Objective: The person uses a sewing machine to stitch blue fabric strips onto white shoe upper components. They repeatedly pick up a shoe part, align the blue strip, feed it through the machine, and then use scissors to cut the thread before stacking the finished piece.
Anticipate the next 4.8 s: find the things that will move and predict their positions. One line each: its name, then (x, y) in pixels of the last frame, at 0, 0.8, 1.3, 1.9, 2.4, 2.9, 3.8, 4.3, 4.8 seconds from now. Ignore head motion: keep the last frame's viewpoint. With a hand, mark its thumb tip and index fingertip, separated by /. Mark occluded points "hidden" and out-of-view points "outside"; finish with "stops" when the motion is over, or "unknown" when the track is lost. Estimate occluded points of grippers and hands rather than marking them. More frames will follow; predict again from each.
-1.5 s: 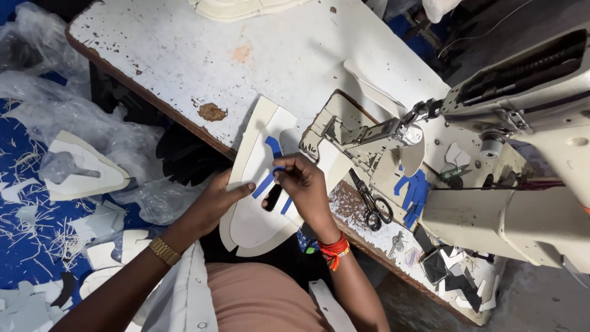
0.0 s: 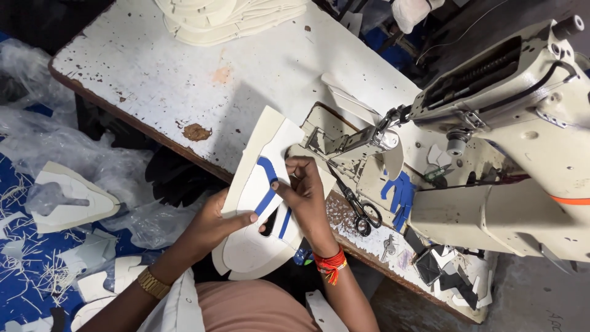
white shoe upper: (261, 203) (270, 204) (268, 204) (272, 202) (281, 218) (307, 185) (307, 147) (308, 138) (317, 163)
blue fabric strip: (272, 183) (282, 185) (282, 181) (283, 181) (303, 201) (346, 182) (342, 149) (340, 144) (352, 149)
left hand: (256, 217)/(262, 200) (266, 219)/(250, 160) (267, 218)/(272, 208) (268, 216)/(275, 207) (276, 230)/(285, 224) (312, 187)/(329, 186) (320, 134)/(330, 143) (322, 128)/(331, 137) (328, 157)/(342, 154)
right hand: (275, 186)/(286, 162) (284, 192)/(282, 171) (282, 187)/(280, 166) (285, 186)/(283, 165) (306, 207)/(307, 181) (348, 188)/(365, 167) (348, 157)/(369, 143) (348, 154)/(369, 139) (368, 163)/(376, 143)

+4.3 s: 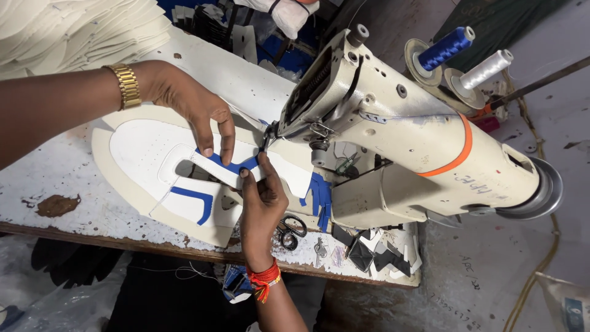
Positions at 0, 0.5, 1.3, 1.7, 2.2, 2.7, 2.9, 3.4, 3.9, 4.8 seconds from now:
white shoe upper: (198, 171) (213, 194) (231, 197) (270, 200) (270, 198) (285, 194) (284, 193) (277, 194) (280, 186) (274, 166)
blue fabric strip: (234, 167) (245, 169) (258, 149) (262, 157) (263, 155) (266, 155) (266, 154) (263, 154) (264, 151) (261, 123)
left hand: (206, 159)/(224, 163) (222, 185)/(239, 176) (237, 175)/(251, 161) (262, 194)/(266, 175) (263, 192)/(269, 170) (265, 191)/(269, 167) (266, 191)/(269, 167) (264, 191)/(267, 165) (264, 188)/(268, 164) (263, 155)/(257, 150)
right hand: (246, 174)/(264, 153) (263, 179)/(265, 158) (258, 189)/(266, 159) (293, 192)/(272, 166) (328, 218)/(317, 196) (313, 213)/(318, 198) (309, 213)/(317, 192) (293, 214)/(300, 193) (290, 212)/(299, 193) (287, 183)/(298, 164)

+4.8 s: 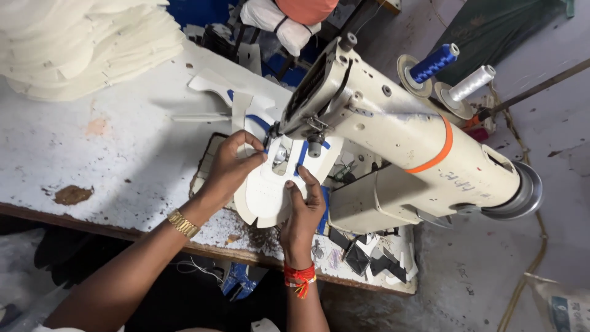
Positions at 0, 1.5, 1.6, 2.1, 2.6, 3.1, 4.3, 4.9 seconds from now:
white shoe upper: (277, 166) (273, 162) (273, 162) (273, 162) (273, 162) (261, 176) (254, 174) (260, 168)
blue fabric strip: (265, 129) (265, 145) (265, 145) (265, 145) (265, 145) (271, 161) (260, 186) (267, 166)
white shoe upper: (210, 97) (192, 131) (190, 132) (179, 125) hidden hidden hidden hidden
black-handled scissors: hidden (249, 229) (246, 221) (233, 220) (272, 240) hidden hidden hidden
left hand: (266, 158)/(261, 153) (228, 161)/(224, 149) (227, 162)/(224, 151) (216, 145)/(206, 125) (265, 108)/(278, 101) (270, 166)/(272, 156) (256, 179)/(255, 153) (261, 155)/(258, 136)
right hand: (289, 184)/(299, 167) (245, 259)/(253, 236) (241, 242)/(252, 214) (238, 243)/(240, 210) (289, 262)/(286, 237) (291, 208)/(297, 177) (280, 199)/(274, 174) (287, 179)/(279, 151)

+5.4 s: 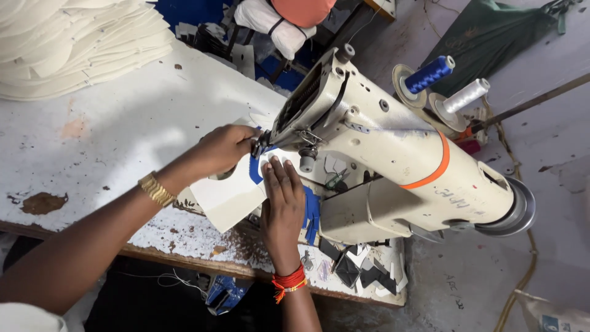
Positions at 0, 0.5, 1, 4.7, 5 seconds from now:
white shoe upper: (240, 175) (243, 171) (262, 151) (256, 170) (256, 170)
left hand: (253, 144)/(262, 139) (250, 159)/(248, 139) (260, 143)/(272, 135) outside (32, 24)/outside
right hand: (275, 200)/(267, 161) (274, 188)/(271, 156) (270, 197)/(274, 160) (294, 240)/(299, 235) (250, 256)/(253, 242)

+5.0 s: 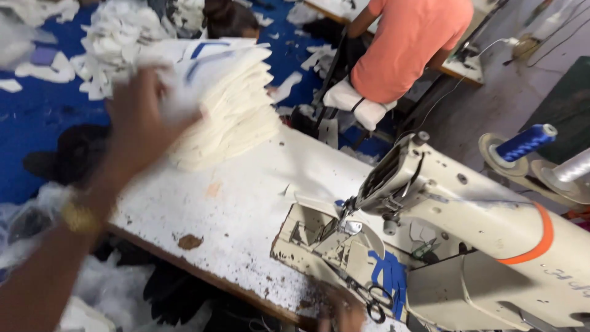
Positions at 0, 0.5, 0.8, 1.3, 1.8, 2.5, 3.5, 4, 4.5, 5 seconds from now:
white shoe upper: hidden (200, 280) (208, 294) (223, 308) (232, 298) (230, 292) (228, 273) (240, 273) (242, 277) (237, 284)
white shoe upper: (194, 69) (170, 207) (170, 214) (185, 218) (104, 148) (205, 75) hidden hidden hidden hidden
left hand: (201, 117)/(168, 73) (212, 246)/(188, 211) (230, 256)/(212, 216) (247, 258)/(231, 209) (144, 193)/(104, 156) (186, 116)/(204, 81) (221, 285)/(219, 275) (221, 289)/(220, 280) (220, 290)/(220, 282) (222, 296)/(222, 284)
right hand: (325, 305)/(328, 291) (213, 289)/(222, 253) (228, 304)/(230, 268) (250, 319)/(242, 282) (254, 323)/(245, 286) (252, 318)/(245, 282) (393, 282)/(395, 275) (392, 255)/(392, 251) (393, 253)/(395, 252) (261, 278)/(255, 273)

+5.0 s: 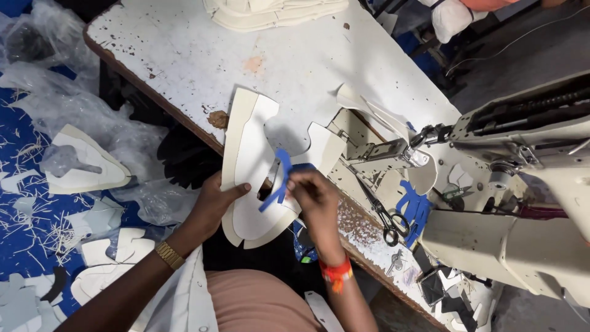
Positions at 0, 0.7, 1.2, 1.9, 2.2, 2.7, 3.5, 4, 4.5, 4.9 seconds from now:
white shoe upper: (265, 180) (268, 178) (267, 179) (276, 193) (280, 189) (280, 192) (312, 230) (340, 184) (340, 154) (340, 139)
blue fabric strip: (282, 180) (261, 153) (264, 156) (281, 166) (284, 165) (285, 165) (349, 222) (379, 186) (381, 166) (379, 157)
left hand: (249, 186)/(249, 174) (252, 183)/(254, 170) (254, 187)/(252, 173) (265, 202)/(268, 182) (268, 199)/(258, 159) (272, 197)/(278, 186) (312, 226)/(328, 222) (352, 178)/(365, 178) (360, 149)/(368, 154) (363, 135)/(367, 142)
right hand: (295, 185)/(290, 178) (269, 157)/(264, 149) (282, 163)/(274, 150) (281, 168)/(294, 142) (284, 167)/(283, 155) (287, 168)/(286, 155) (353, 226)/(367, 204) (387, 192)/(401, 177) (387, 176)/(405, 162) (380, 170)/(402, 156)

